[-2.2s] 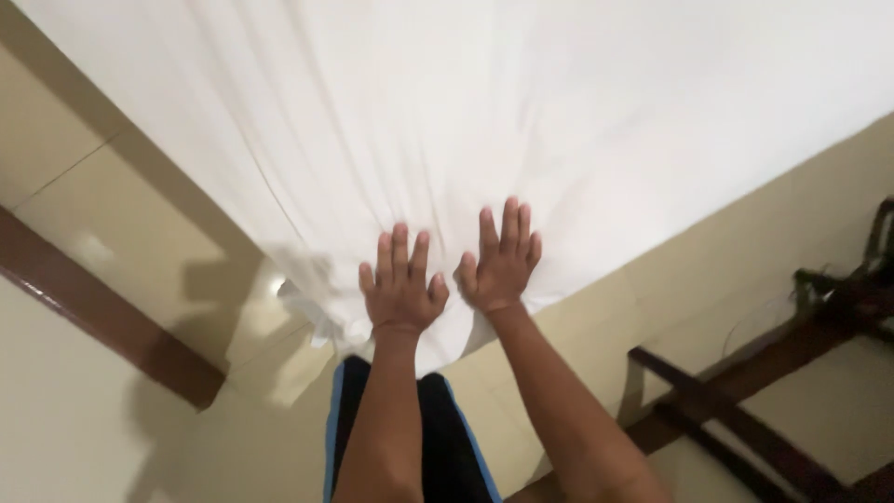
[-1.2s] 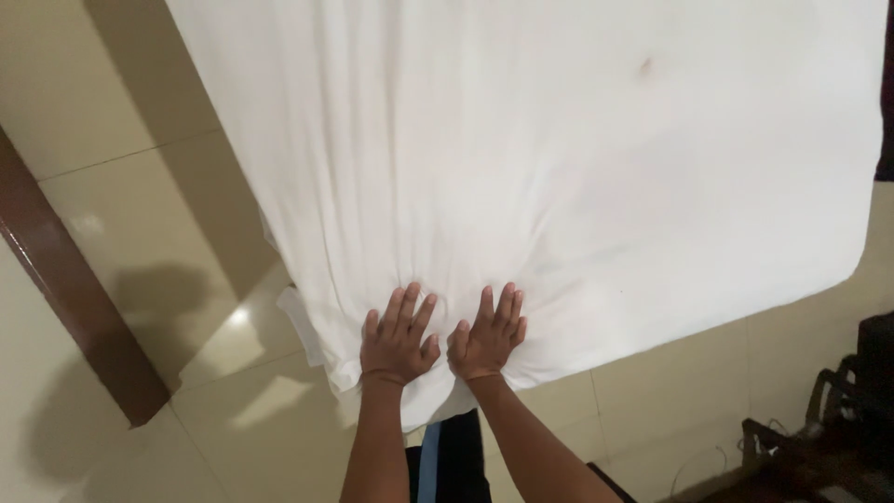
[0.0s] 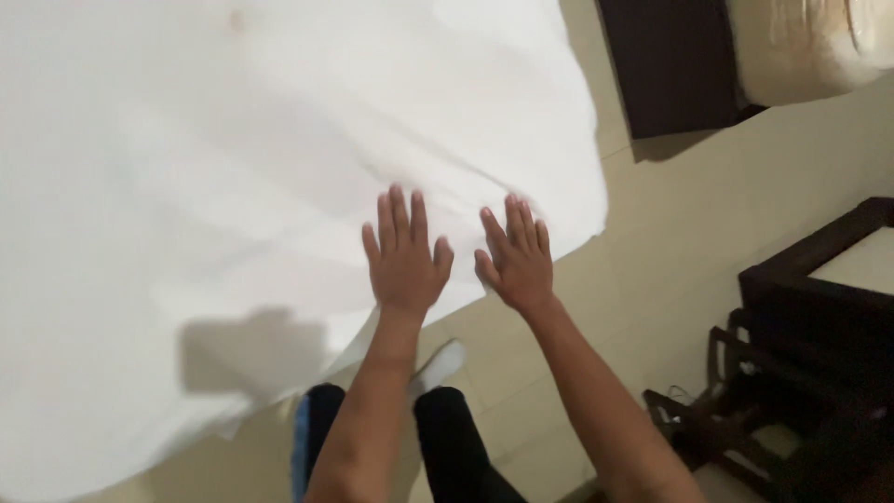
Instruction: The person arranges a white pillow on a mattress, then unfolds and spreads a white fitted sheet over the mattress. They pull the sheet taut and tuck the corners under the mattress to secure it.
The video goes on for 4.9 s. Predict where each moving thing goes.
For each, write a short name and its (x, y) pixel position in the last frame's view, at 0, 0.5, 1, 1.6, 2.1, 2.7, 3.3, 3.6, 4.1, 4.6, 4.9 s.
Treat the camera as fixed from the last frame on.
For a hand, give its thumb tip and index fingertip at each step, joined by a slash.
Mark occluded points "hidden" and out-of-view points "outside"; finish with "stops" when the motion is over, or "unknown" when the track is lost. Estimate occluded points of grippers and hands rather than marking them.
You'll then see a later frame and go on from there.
white bed sheet: (265, 196) (311, 179) (300, 192) (309, 206) (320, 175) (342, 130) (331, 121) (335, 129) (319, 136) (314, 124) (282, 123)
left hand: (441, 235)/(414, 190) (451, 225)/(434, 181) (463, 278)/(444, 242) (471, 295)/(449, 266) (448, 247)/(420, 215) (404, 132)/(377, 78) (488, 195)/(479, 126) (491, 200)/(487, 130) (489, 207)/(487, 135) (494, 208)/(484, 138) (425, 207)/(414, 158)
right hand: (478, 248)/(490, 205) (510, 200)/(528, 153) (516, 250)/(533, 208) (527, 256)/(543, 213) (502, 212)/(516, 166) (480, 111)/(491, 63) (546, 212)/(569, 174) (526, 188)/(539, 146) (570, 188)/(568, 186) (561, 182)/(561, 180) (526, 181)/(531, 152)

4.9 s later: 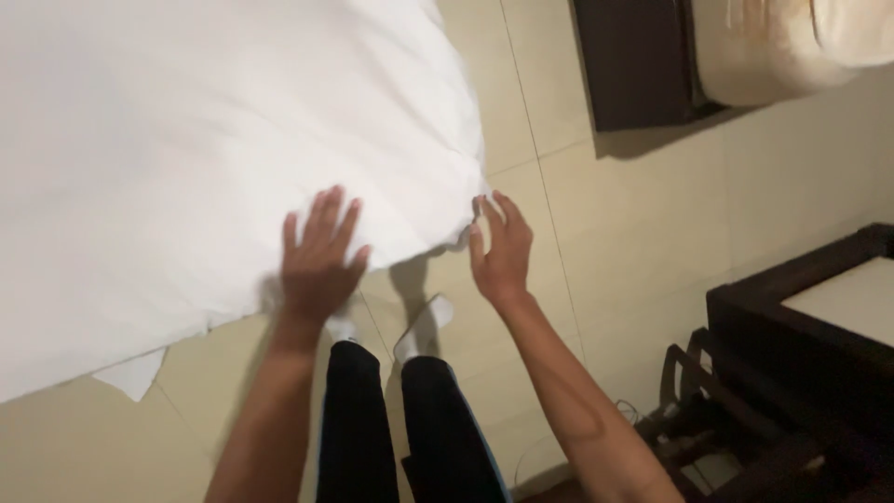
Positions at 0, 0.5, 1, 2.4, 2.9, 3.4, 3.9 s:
white bed sheet: (217, 161) (203, 142) (156, 52) (128, 103) (124, 117) (45, 174) (32, 177)
left hand: (368, 250)/(356, 202) (209, 196)/(165, 147) (248, 169)/(213, 118) (224, 132)/(181, 77) (176, 167)/(137, 124) (100, 300)/(71, 278) (79, 297)/(50, 274)
right hand: (478, 229)/(485, 200) (343, 163)/(350, 112) (330, 113)/(338, 58) (322, 71)/(330, 15) (214, 125)/(213, 62) (89, 261)/(65, 228) (73, 266)/(52, 224)

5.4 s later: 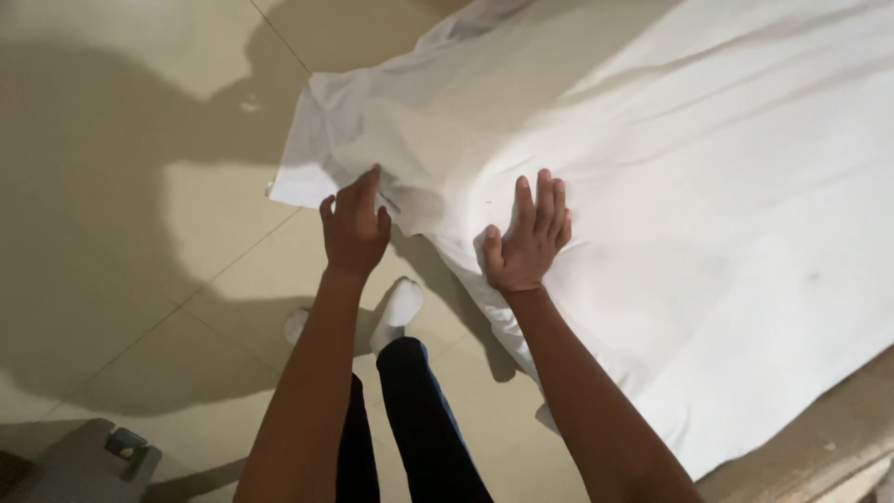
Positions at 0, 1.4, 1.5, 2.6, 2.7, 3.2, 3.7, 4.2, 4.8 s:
white bed sheet: (657, 189) (621, 254) (625, 258) (587, 246) (587, 255) (594, 285) (613, 260) (593, 255) (600, 235)
left hand: (382, 208)/(373, 165) (363, 192)/(356, 187) (357, 175)/(351, 172) (322, 184)/(331, 178) (320, 181)/(323, 169) (325, 135)/(282, 84) (330, 110)/(325, 118) (321, 157)/(316, 158) (320, 136)/(321, 114)
right hand: (495, 221)/(528, 177) (464, 142)/(497, 88) (472, 126)/(507, 73) (352, 201)/(345, 196) (344, 217)/(338, 208) (352, 239)/(345, 228) (359, 241)/(350, 229) (328, 189)/(345, 163) (358, 172)/(369, 181)

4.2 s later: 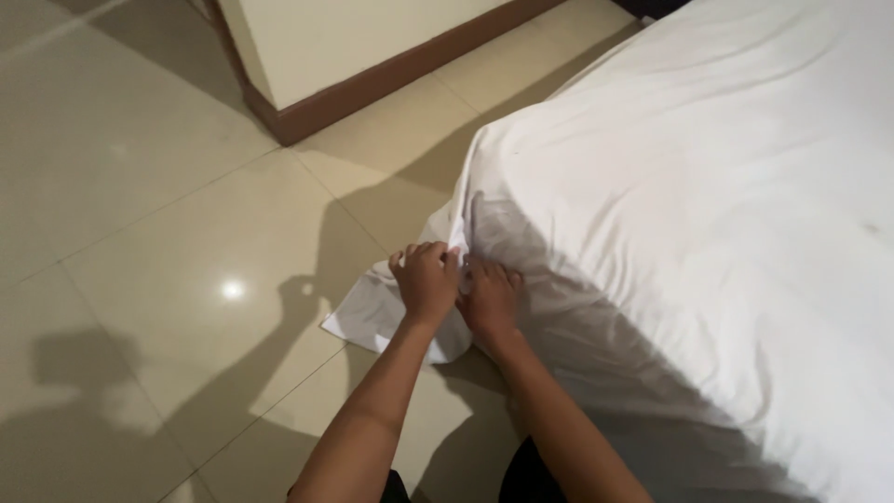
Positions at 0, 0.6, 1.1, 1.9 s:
white bed sheet: (698, 245) (693, 230) (683, 228) (698, 239)
left hand: (456, 250)/(448, 256) (447, 244)/(446, 229) (440, 254)/(440, 250) (436, 260)/(433, 243)
right hand: (452, 289)/(465, 263) (478, 266)/(486, 272) (479, 257)/(486, 265) (496, 282)/(497, 283)

